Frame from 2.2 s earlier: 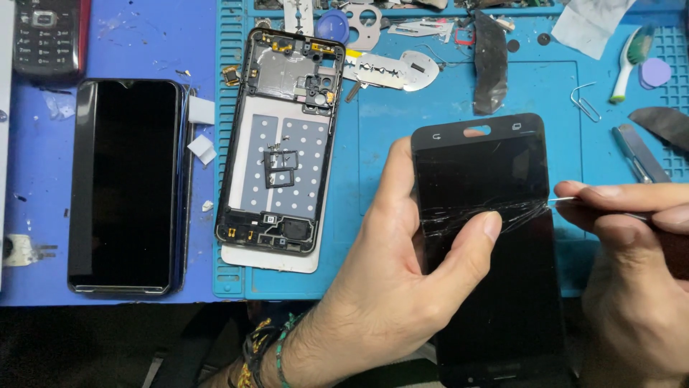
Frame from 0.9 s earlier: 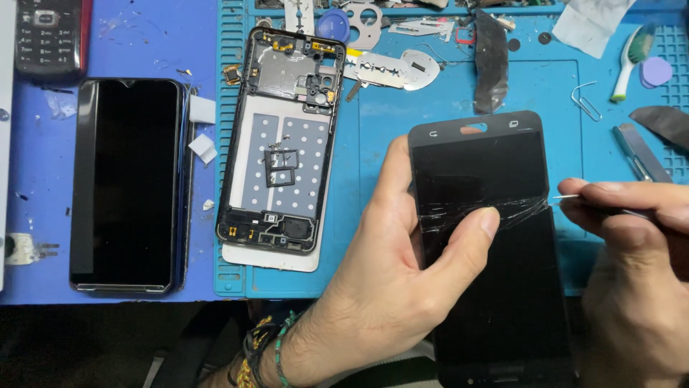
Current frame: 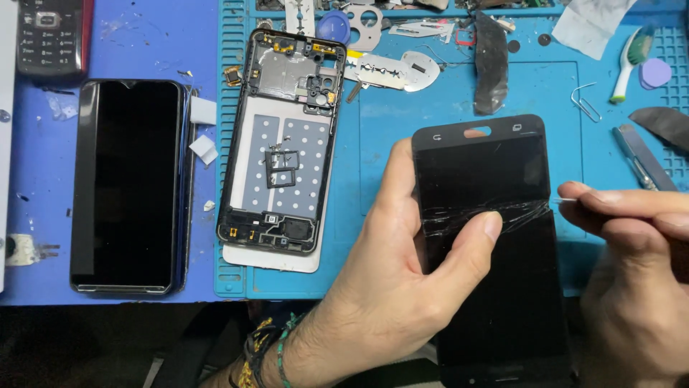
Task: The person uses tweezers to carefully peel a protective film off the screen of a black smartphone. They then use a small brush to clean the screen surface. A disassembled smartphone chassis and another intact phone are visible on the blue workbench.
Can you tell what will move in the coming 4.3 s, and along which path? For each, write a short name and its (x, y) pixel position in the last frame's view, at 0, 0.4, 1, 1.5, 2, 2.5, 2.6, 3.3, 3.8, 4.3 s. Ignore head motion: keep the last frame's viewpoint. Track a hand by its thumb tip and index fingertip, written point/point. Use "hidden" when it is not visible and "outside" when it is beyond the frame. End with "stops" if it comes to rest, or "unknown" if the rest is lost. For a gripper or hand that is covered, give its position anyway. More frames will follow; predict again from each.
black curved-tip tweezers: (633, 218) (631, 215) (632, 220) (631, 216) (634, 225) (641, 234) (640, 237) (640, 235) stops
left hand: (488, 233)/(481, 146) (486, 231)/(482, 144) (486, 233)/(483, 149) (486, 230)/(478, 145) (487, 233)/(480, 148) (489, 239)/(481, 149) (489, 240)/(480, 150) (491, 242)/(483, 160) stops
right hand: (639, 220)/(649, 207) (630, 221)/(668, 209) (626, 214)/(623, 209) (633, 220)/(636, 194) (620, 223)/(674, 204) (621, 229)/(616, 221) (616, 223)/(619, 220) (624, 237)/(624, 226) (616, 225)/(606, 221) (620, 227)/(608, 219)

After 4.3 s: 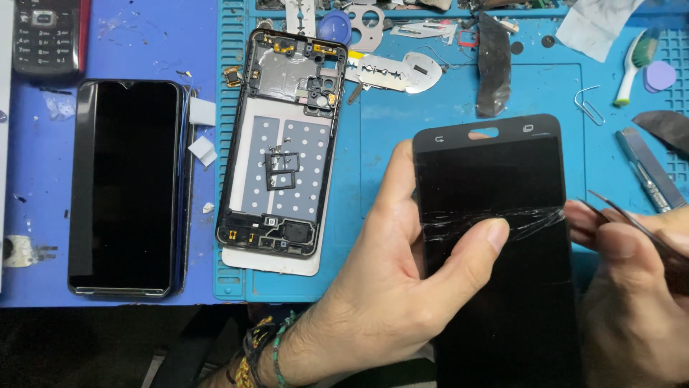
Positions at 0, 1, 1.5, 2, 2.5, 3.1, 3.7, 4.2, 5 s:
cracked black Samsung screen panel: (498, 259) (494, 249) (494, 252) (495, 252) (501, 255) (498, 253) (507, 253) (514, 253) (522, 252)
black curved-tip tweezers: (652, 237) (635, 244) (649, 226) (623, 273) (592, 305) (663, 248) (666, 206) (664, 207) (674, 230)
left hand: (495, 244)/(489, 157) (493, 234)/(483, 150) (492, 232)/(488, 148) (494, 229)/(484, 142) (500, 232)/(491, 144) (496, 232)/(486, 142) (508, 240)/(498, 151) (516, 245)/(511, 161) (534, 263)/(535, 167)
right hand: (627, 231)/(615, 222) (590, 231)/(647, 231) (622, 219)/(663, 214) (532, 237)/(548, 207) (539, 251)/(531, 226) (571, 230)/(601, 221) outside/(658, 173) (688, 208)/(668, 186) (584, 232)/(587, 220)

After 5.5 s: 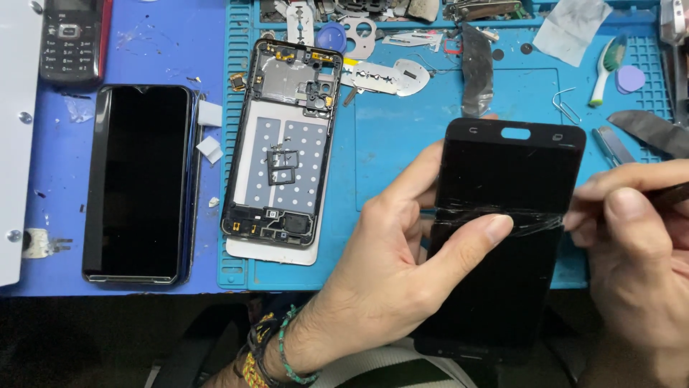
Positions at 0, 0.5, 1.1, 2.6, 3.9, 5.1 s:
cracked black Samsung screen panel: (497, 241) (605, 143) (513, 170) (472, 218) stops
black curved-tip tweezers: (662, 196) (688, 213) outside (633, 196) (628, 202) (637, 194)
left hand: (496, 236)/(497, 149) (505, 263)/(460, 107) (453, 209)/(457, 161) (499, 255)/(528, 195) (503, 260)/(523, 214) (505, 258)/(525, 210)
right hand: (630, 196)/(613, 181) outside/(664, 179) (615, 233)/(622, 237) (625, 195)/(607, 153) (629, 210)/(655, 177) (635, 206)/(659, 173)

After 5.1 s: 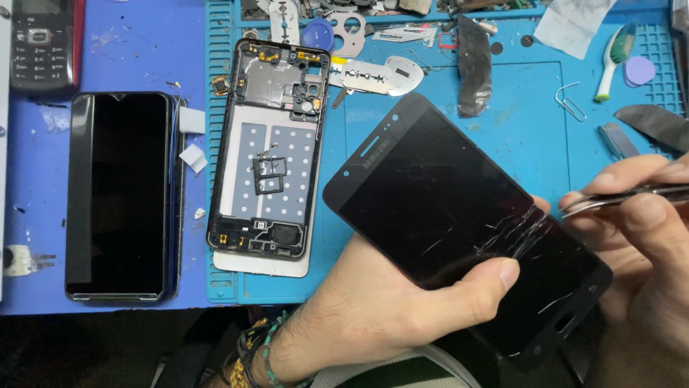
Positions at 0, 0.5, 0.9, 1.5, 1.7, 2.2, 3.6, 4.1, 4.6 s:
cracked black Samsung screen panel: (468, 228) (469, 228) (463, 229) (464, 230) (461, 228) (460, 224) (452, 222) (377, 197) (375, 195)
black curved-tip tweezers: (644, 193) (637, 197) (633, 201) (633, 222) (645, 198) (636, 211) (652, 182) (613, 252) (608, 249)
left hand: (503, 278)/(525, 223) (503, 281)/(523, 227) (497, 279)/(524, 220) (493, 278)/(522, 222) (491, 275)/(517, 212) (489, 268)/(523, 208) (482, 255)/(510, 187) (405, 210)/(420, 135) (405, 209)/(422, 140)
right hand: (641, 207)/(668, 171) (631, 208)/(664, 176) (630, 213)/(657, 172) (624, 218)/(609, 207) (648, 198)/(627, 178) (629, 217)/(622, 187) (656, 198)/(644, 170) (528, 214)/(575, 203) (534, 225)/(530, 193)

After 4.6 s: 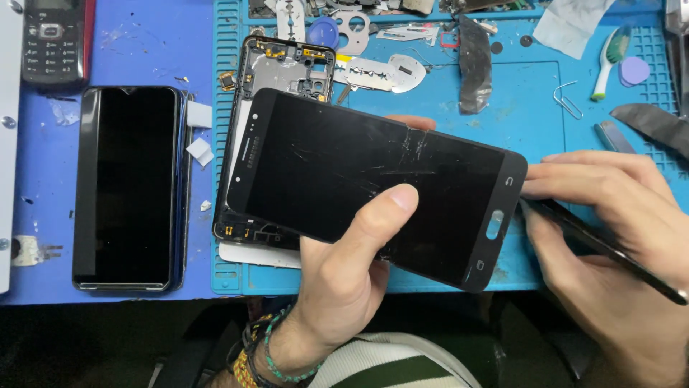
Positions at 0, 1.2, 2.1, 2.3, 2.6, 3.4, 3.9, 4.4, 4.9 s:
cracked black Samsung screen panel: (377, 190) (414, 214) (444, 230) (447, 231) (451, 235) (452, 236) (451, 236) (449, 236) (446, 234)
black curved-tip tweezers: (605, 246) (649, 267) (662, 232) (665, 225) (668, 214) (613, 223) (610, 221) (609, 220) (608, 229)
left hand: (407, 204)/(424, 136) (438, 229)/(469, 162) (467, 246)/(503, 203) (467, 254)/(498, 201) (473, 264)/(496, 207) (475, 260)/(504, 210) (471, 261)/(499, 206) (470, 263)/(496, 207) (467, 265)/(500, 211)
right hand: (533, 223)/(529, 191) (593, 258)/(588, 248) (687, 217)/(643, 215) outside/(646, 193) (681, 201)/(639, 199) (604, 219)/(618, 192) (592, 223)/(633, 190) (590, 220)/(636, 191) (589, 227)/(636, 203)

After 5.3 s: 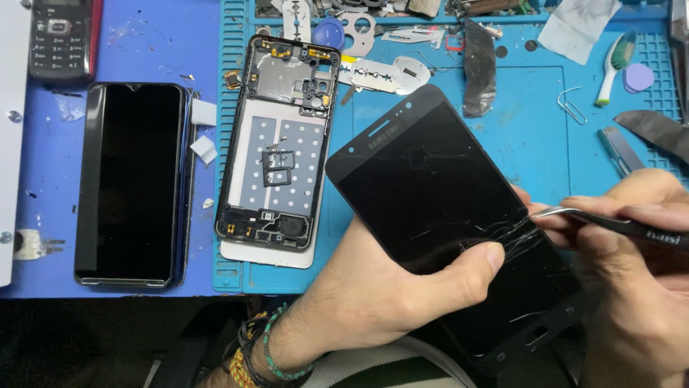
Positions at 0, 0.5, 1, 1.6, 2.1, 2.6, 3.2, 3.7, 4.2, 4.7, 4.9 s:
left hand: (485, 263)/(513, 206) (490, 263)/(518, 203) (487, 258)/(515, 197) (488, 254)/(513, 188) (487, 258)/(519, 190) (490, 258)/(518, 192) (492, 260)/(520, 194) (489, 263)/(519, 203) (496, 265)/(524, 206) (494, 264)/(521, 200) (492, 260)/(521, 197)
right hand: (595, 232)/(643, 200) (605, 235)/(643, 196) (608, 233)/(635, 198) (597, 224)/(608, 205) (590, 225)/(618, 212) (593, 224)/(600, 208) (596, 230)/(636, 208) (607, 238)/(641, 208) (613, 234)/(647, 200) (619, 227)/(643, 195) (626, 223)/(619, 200)

